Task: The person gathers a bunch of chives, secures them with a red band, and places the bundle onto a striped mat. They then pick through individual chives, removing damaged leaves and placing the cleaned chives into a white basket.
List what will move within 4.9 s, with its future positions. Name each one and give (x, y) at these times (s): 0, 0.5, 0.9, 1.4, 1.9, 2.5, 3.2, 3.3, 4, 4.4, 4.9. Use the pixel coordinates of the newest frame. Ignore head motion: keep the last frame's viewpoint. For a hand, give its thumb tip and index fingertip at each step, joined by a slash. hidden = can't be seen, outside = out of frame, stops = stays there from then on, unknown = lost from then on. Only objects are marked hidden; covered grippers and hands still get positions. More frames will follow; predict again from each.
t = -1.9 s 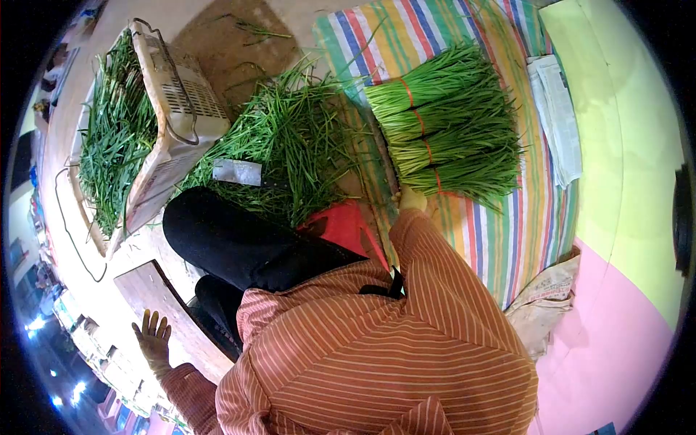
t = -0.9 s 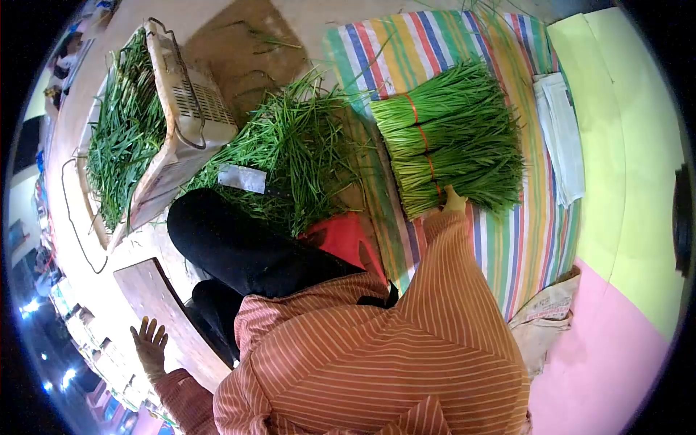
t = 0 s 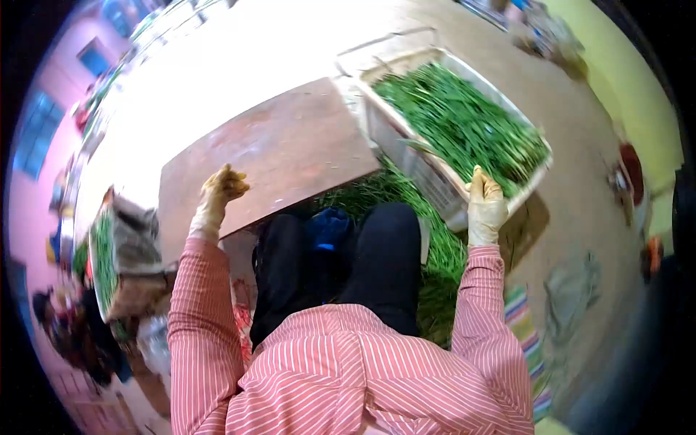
large bunch of loose chives: (462, 107) (462, 107) (462, 107) (462, 107) (449, 110) (449, 108) (450, 102) (450, 105) (450, 115) (448, 112) (420, 111)
left hand: (225, 165)/(238, 175) (233, 181)/(244, 189) (220, 184)/(233, 190) (273, 139)/(279, 152) (293, 111)/(296, 122) (275, 118)/(279, 129) (278, 119)/(281, 130) (279, 118)/(282, 129) (312, 93)/(315, 104) (421, 80)/(426, 84) (417, 84)/(423, 94)
right hand: (475, 173)/(474, 171) (281, 183)/(282, 158) (330, 173)/(336, 151) (467, 143)/(475, 132) (450, 92)/(475, 83) (452, 91)/(470, 88) (447, 69)/(463, 76) (457, 69)/(469, 78) (449, 83)/(464, 94) (445, 79)/(461, 92) (424, 93)/(437, 94)

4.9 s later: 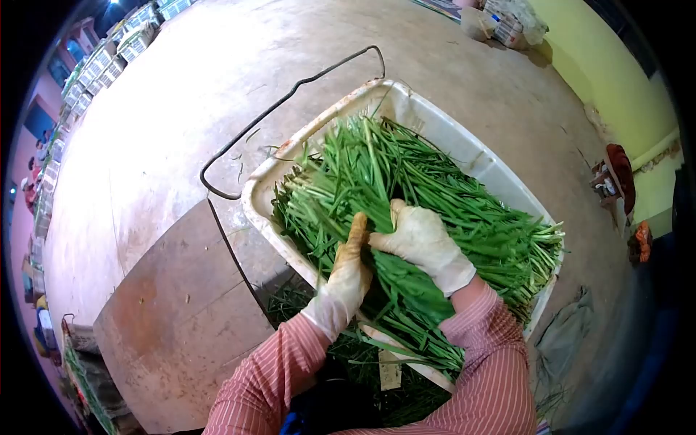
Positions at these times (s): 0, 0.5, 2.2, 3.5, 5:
large bunch of loose chives: (368, 212) (402, 201) (131, 322) (177, 341) (171, 344)
left hand: (356, 218)/(370, 214) (369, 219)/(366, 215) (191, 415)/(184, 398) (123, 356)/(122, 337) (134, 396)/(138, 388)
right hand: (372, 239)/(397, 218) (398, 134)/(421, 150) unknown

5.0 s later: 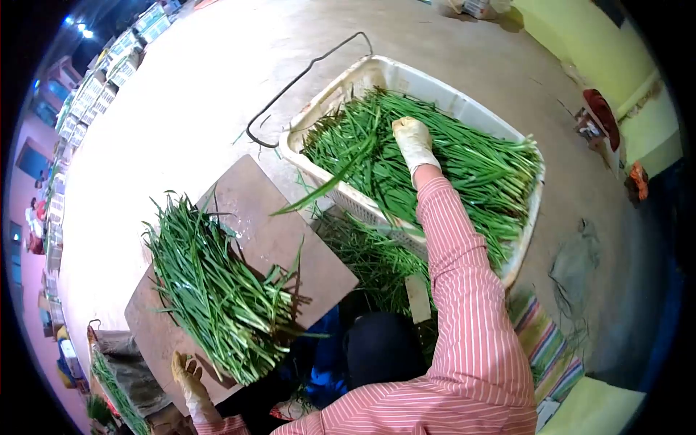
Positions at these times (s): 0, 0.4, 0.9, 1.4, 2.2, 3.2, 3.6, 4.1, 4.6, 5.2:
single chive stalk: (350, 169) (353, 176) (394, 256) (450, 377) (421, 378) (196, 384) (191, 385) (197, 383) (199, 379) (181, 361)
left hand: (173, 356)/(177, 351) (168, 359)/(167, 354) (299, 417)/(267, 369) (470, 382)/(462, 380) (370, 400)/(371, 385) (221, 385)/(229, 379) (211, 390)/(219, 381) (217, 389)/(224, 384) (213, 389)/(223, 382) (193, 373)/(200, 371)
right hand: (393, 123)/(396, 128) (379, 113)/(383, 120) (405, 381)/(385, 367) (474, 401)/(461, 392) (400, 404)/(405, 384) (224, 397)/(226, 388) (220, 404)/(232, 404) (240, 414)/(258, 424) (240, 407)/(247, 403) (239, 415)/(244, 412)

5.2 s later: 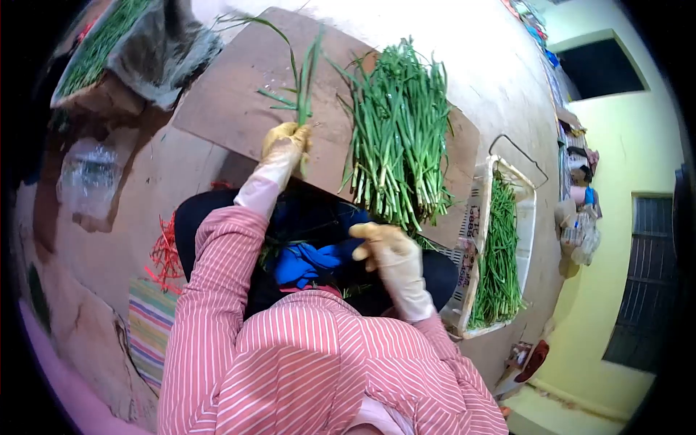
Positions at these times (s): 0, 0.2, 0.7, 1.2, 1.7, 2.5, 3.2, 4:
large bunch of loose chives: (398, 133) (398, 133) (411, 131) (437, 141) (433, 138) stops
single chive stalk: (302, 107) (307, 91) stops
single chive stalk: hidden hidden hidden hidden hidden (425, 174) (422, 175) (463, 169)
left hand: (306, 129)/(304, 136) (311, 123)/(287, 112) (426, 148)/(395, 132) (442, 152)/(407, 125) (397, 134)/(385, 136) (402, 216)/(389, 223) (376, 204)/(374, 205) (342, 229)/(329, 217)
right hand: (373, 227)/(363, 228) (469, 194)/(464, 191) (436, 161)/(434, 153) (445, 168)/(453, 164) (467, 177)/(476, 181) (412, 177)/(406, 196) (399, 187)/(387, 192) (434, 185)/(425, 190)

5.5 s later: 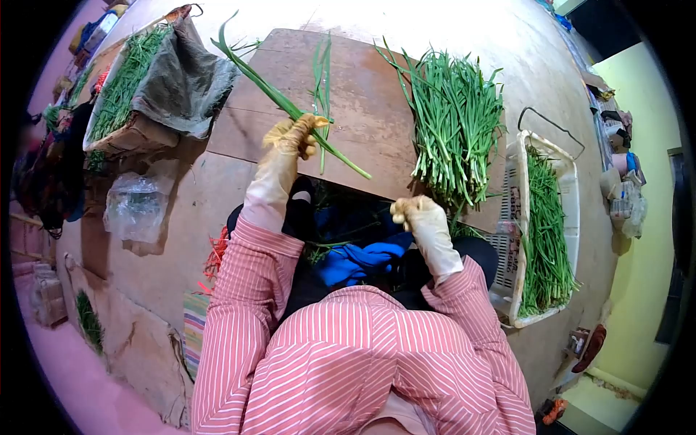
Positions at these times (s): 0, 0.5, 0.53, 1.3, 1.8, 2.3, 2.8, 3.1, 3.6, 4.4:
single chive stalk: (323, 96) (323, 96) (323, 96) (323, 96) (278, 63) (299, 89) stops
single chive stalk: (291, 109) (315, 95) (316, 96) (309, 87) (275, 62) (303, 90) stops
single chive stalk: hidden hidden hidden hidden hidden hidden hidden (441, 127) (408, 162) (363, 174)
short torn chive leaf: (319, 111) (319, 111) (319, 111) (319, 111) (292, 112) (334, 252) stops
left hand: (312, 116)/(322, 124) (315, 106)/(308, 112) (317, 107)/(308, 112) (309, 119)/(300, 116) (283, 85)/(285, 83) (303, 117)/(289, 110) (433, 129)/(418, 136) (444, 143)/(428, 147) (403, 189)/(406, 196) (374, 188)/(379, 195)
right hand: (400, 201)/(396, 209) (373, 229)/(385, 232) (373, 229)/(385, 232) (351, 193)/(354, 180) (300, 131)/(306, 105) (351, 234)/(348, 221) (482, 176)/(485, 165) (474, 180)/(478, 167) (403, 209)/(395, 215) (384, 229)/(379, 239)

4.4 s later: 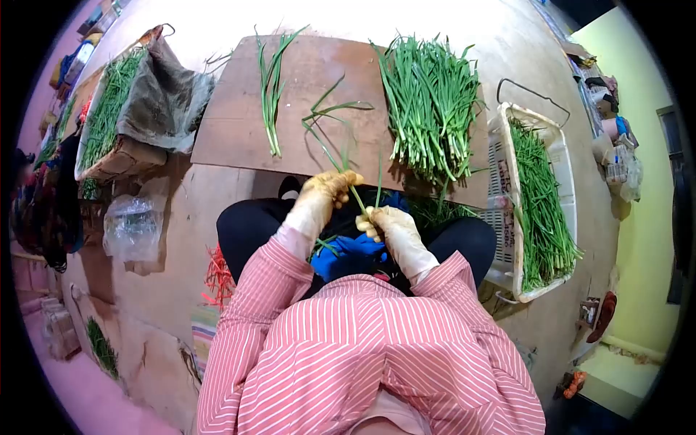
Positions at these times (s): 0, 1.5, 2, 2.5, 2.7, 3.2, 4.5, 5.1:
single chive stalk: (339, 163) (333, 170) (332, 172) (279, 109) (240, 54) (256, 106) (287, 131) (218, 74)
left hand: (352, 175)/(358, 182) (346, 184)/(345, 190) (345, 187)/(336, 189) (295, 114)/(288, 117) (253, 51)/(250, 56) (260, 111)/(253, 114) (286, 146)/(295, 154) (224, 82)/(233, 88)
right hand: (368, 215)/(364, 226) (379, 245)/(380, 253) (347, 224)/(361, 232) (345, 233)/(360, 243) (344, 229)/(359, 240) (342, 229)/(359, 237) (318, 135)/(305, 116) (358, 218)/(358, 226)

